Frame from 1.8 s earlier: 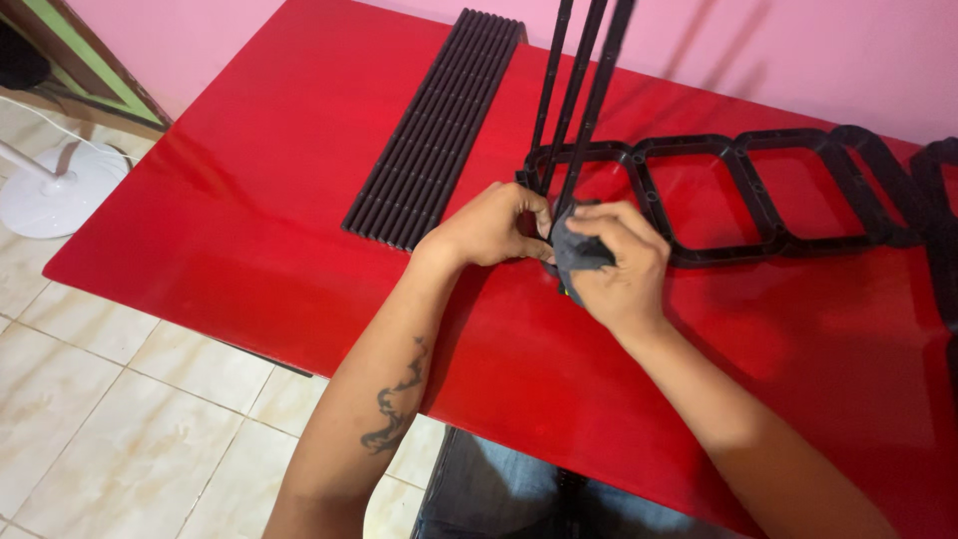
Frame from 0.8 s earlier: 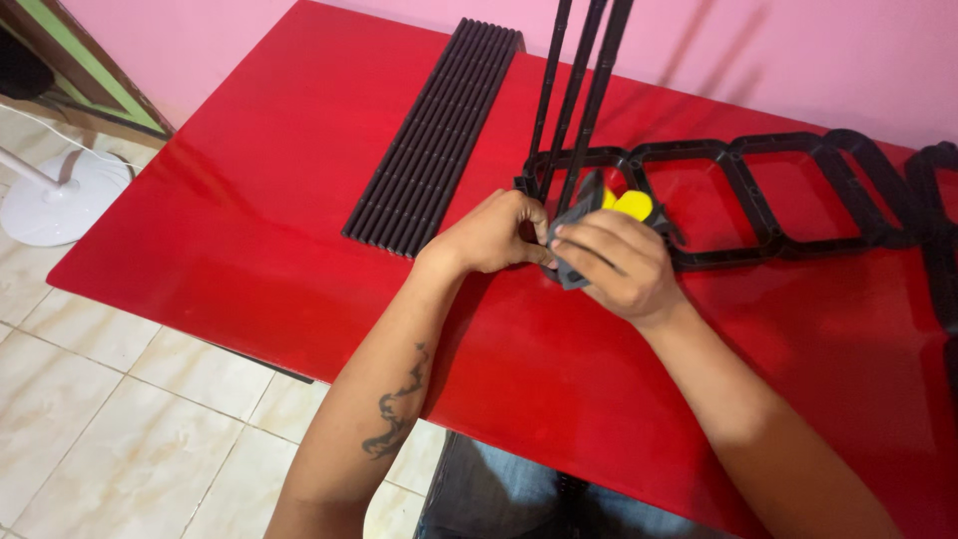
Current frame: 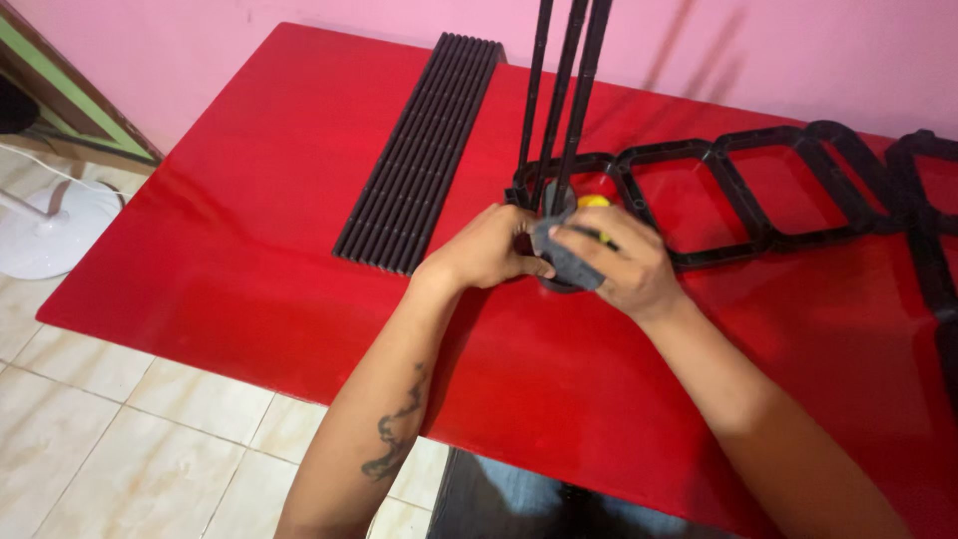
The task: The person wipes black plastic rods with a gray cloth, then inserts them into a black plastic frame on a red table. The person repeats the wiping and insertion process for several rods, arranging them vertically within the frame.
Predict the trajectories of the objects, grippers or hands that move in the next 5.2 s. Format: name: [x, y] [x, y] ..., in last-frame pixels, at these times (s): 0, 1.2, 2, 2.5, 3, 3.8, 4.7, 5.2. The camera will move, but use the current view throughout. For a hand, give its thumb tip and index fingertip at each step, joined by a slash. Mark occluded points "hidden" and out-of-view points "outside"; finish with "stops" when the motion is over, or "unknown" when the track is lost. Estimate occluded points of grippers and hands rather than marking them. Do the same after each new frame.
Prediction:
gray and yellow cloth: [566, 244] [577, 227] [569, 255] [588, 218] [604, 209] [601, 217] [593, 212] [579, 235]
black plastic rack frame with rods: [707, 198] [713, 202] [714, 197] [714, 187] [725, 180] [724, 184] [730, 190] [745, 188]
left hand: [545, 275]/[533, 254] [549, 227]/[568, 195] [541, 216]/[550, 156] [557, 216]/[560, 168] [571, 223]/[563, 163] [568, 225]/[581, 172] [549, 223]/[527, 210] [573, 203]/[562, 166]
right hand: [567, 254]/[559, 231] [572, 217]/[568, 196] [573, 227]/[561, 205] [585, 198]/[590, 174] [597, 172]/[602, 135] [599, 197]/[591, 167] [583, 186]/[609, 157] [574, 233]/[610, 182]

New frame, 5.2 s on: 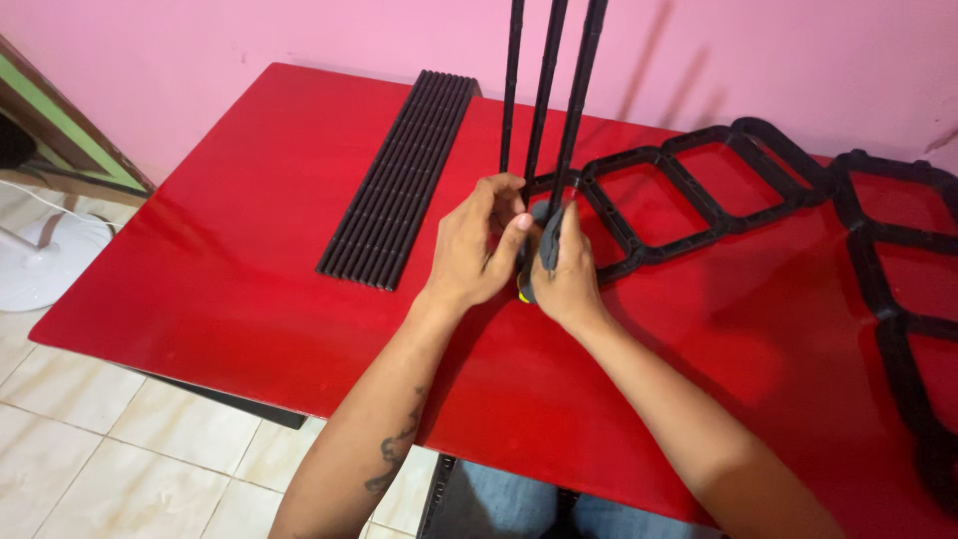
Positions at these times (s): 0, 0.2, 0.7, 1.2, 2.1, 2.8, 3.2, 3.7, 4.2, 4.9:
gray and yellow cloth: [543, 247] [541, 254] [562, 241] [576, 248] [597, 125] [606, 108] [615, 98] [598, 126] [589, 144] [578, 180]
black plastic rack frame with rods: [674, 198] [676, 197] [680, 194] [674, 197] [703, 190] [695, 196] [688, 195] [680, 190] [668, 186] [661, 191]
left hand: [529, 215]/[518, 183] [530, 215]/[521, 182] [532, 216]/[529, 186] [529, 218]/[538, 190] [569, 165]/[575, 129] [565, 183]/[575, 142] [559, 194]/[558, 202] [518, 166]/[517, 158] [521, 170]/[531, 133] [530, 171]/[537, 136]
right hand: [540, 245]/[568, 198] [534, 249]/[550, 216] [541, 254]/[582, 202] [560, 239]/[592, 214] [583, 117]/[593, 82] [593, 85]/[622, 74] [612, 60]/[633, 47] [607, 83]/[594, 96] [600, 108]/[585, 116] [559, 157]/[562, 160]

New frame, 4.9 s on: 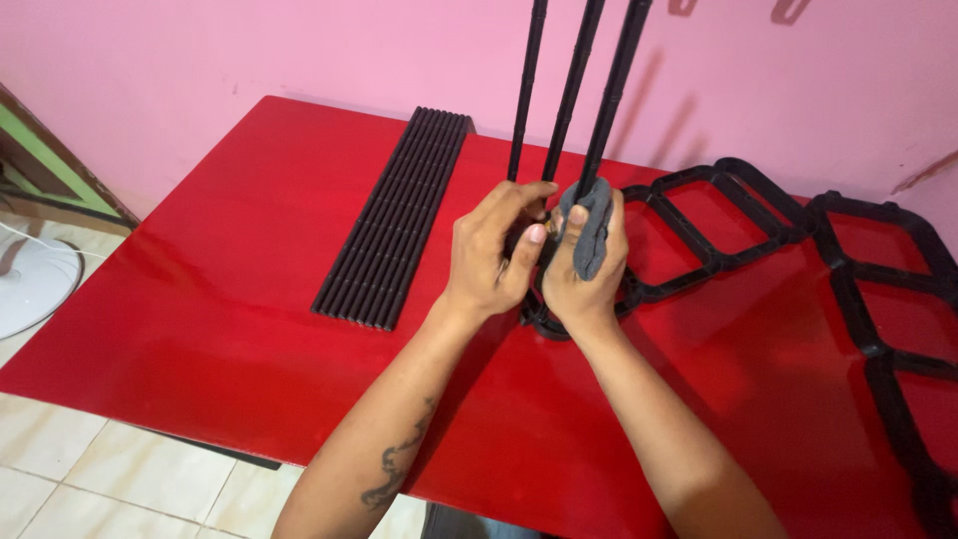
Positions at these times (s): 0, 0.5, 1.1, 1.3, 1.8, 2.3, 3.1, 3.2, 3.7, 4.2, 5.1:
gray and yellow cloth: [588, 228] [579, 246] [568, 270] [556, 297] [629, 232] outside outside outside outside [613, 82] [583, 221]
black plastic rack frame with rods: [671, 240] [672, 241] [674, 237] [674, 235] [721, 248] [669, 249] [665, 249] [661, 251] [653, 261] [683, 240] [681, 240]
left hand: [544, 221]/[549, 185] [559, 231]/[562, 197] [569, 237]/[577, 213] [570, 236]/[574, 214] [593, 157]/[585, 84] [642, 97]/[648, 58] [636, 125]/[639, 90] [633, 135]/[638, 96] [595, 207]/[601, 152] [535, 230]/[551, 190] [593, 176]/[596, 153]
right hand: [571, 206]/[571, 206] [559, 225]/[566, 219] [540, 257]/[564, 236] [544, 288]/[570, 248] [660, 193]/[656, 167] outside unknown

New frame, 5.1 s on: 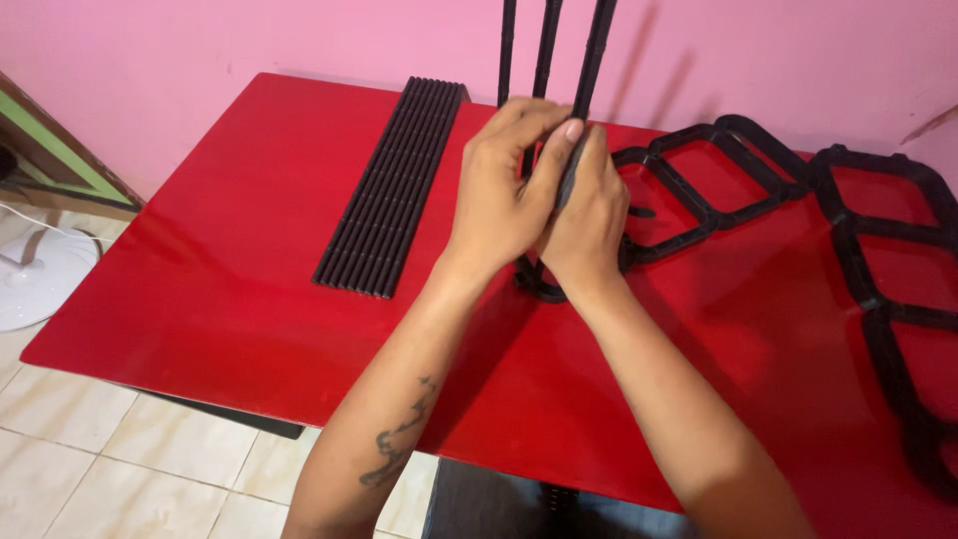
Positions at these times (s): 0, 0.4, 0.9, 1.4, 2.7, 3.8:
gray and yellow cloth: [567, 180] [551, 219] [545, 256] [560, 279] [561, 295] [619, 295]
left hand: [571, 131]/[574, 108] [542, 194]/[557, 170] [532, 240]/[546, 215] [541, 295]/[539, 234] [514, 295]/[546, 271] [542, 308]/[538, 271]
right hand: [539, 155]/[570, 138] [536, 198]/[558, 179] [538, 252]/[555, 222] [558, 303]/[562, 263] [553, 310]/[537, 296] [622, 312]/[601, 294]

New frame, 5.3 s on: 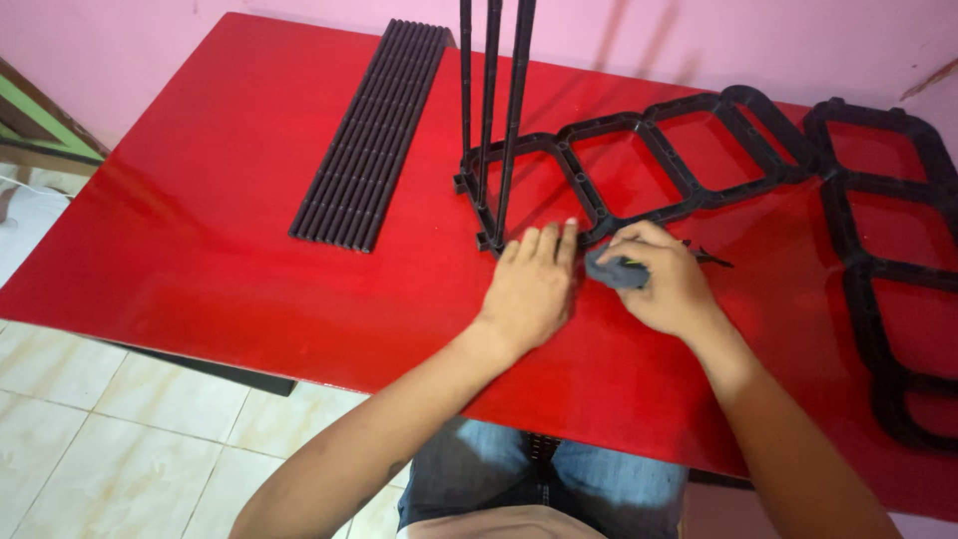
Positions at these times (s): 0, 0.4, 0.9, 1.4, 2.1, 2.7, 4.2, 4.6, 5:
gray and yellow cloth: [623, 268] [634, 259] [561, 333] [570, 335] stops
black plastic rack frame with rods: [644, 168] [631, 210] [614, 220] [614, 223] [613, 225] [618, 223] [628, 222] stops
left hand: [562, 280]/[569, 223] [488, 282]/[517, 257] [442, 238]/[417, 213] [440, 242]/[437, 229] [419, 208]/[427, 185] [445, 208]/[431, 198] [376, 217]/[377, 213] [397, 219]/[377, 219] [401, 230]/[391, 210]
right hand: [625, 278]/[608, 255] [631, 264]/[625, 245] [542, 372]/[519, 306] [438, 228]/[444, 210] [458, 180]/[444, 156] [440, 179]/[441, 168] [468, 206]/[465, 199] [453, 234]/[460, 224] [454, 224]/[456, 225]

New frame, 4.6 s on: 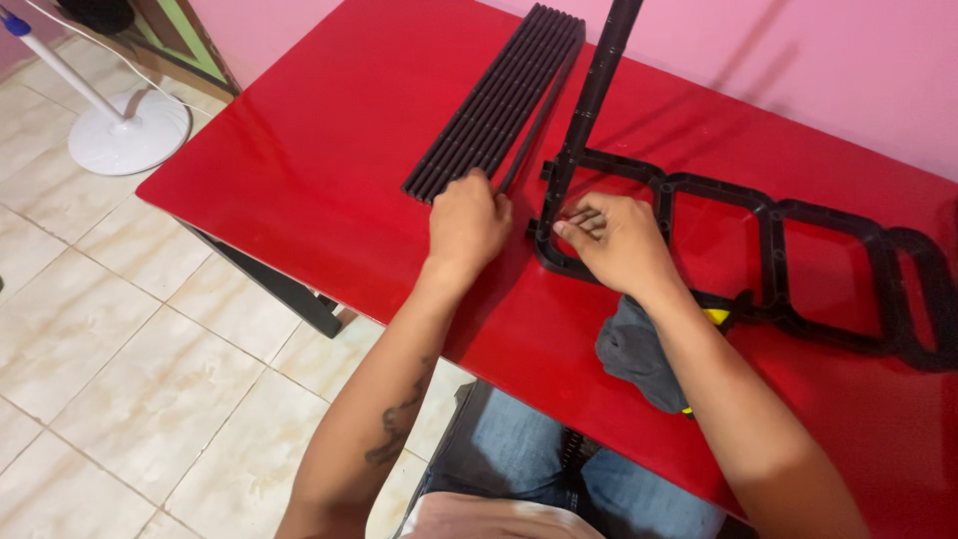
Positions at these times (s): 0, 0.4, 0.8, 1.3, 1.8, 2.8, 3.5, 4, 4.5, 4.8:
black plastic rod: [537, 114] [555, 104] [563, 79] [586, 51] [721, 84] [739, 98] [759, 100] [822, 66] [826, 97] outside
left hand: [505, 199]/[485, 194] [517, 210]/[508, 188] [546, 150]/[553, 129] [566, 128]/[579, 111] [526, 151]/[522, 146] [655, 209]/[664, 190] [659, 205]/[666, 189] [660, 204]/[668, 188] [710, 169]/[738, 96] [750, 170]/[784, 104]
right hand: [560, 226]/[568, 219] [564, 217]/[564, 218] [589, 160]/[580, 157] [588, 120]/[579, 99] [686, 131]/[682, 124] [700, 150]/[704, 146] [701, 156]/[708, 152] [739, 127]/[743, 112] [819, 155]/[805, 115] outside/[943, 147]

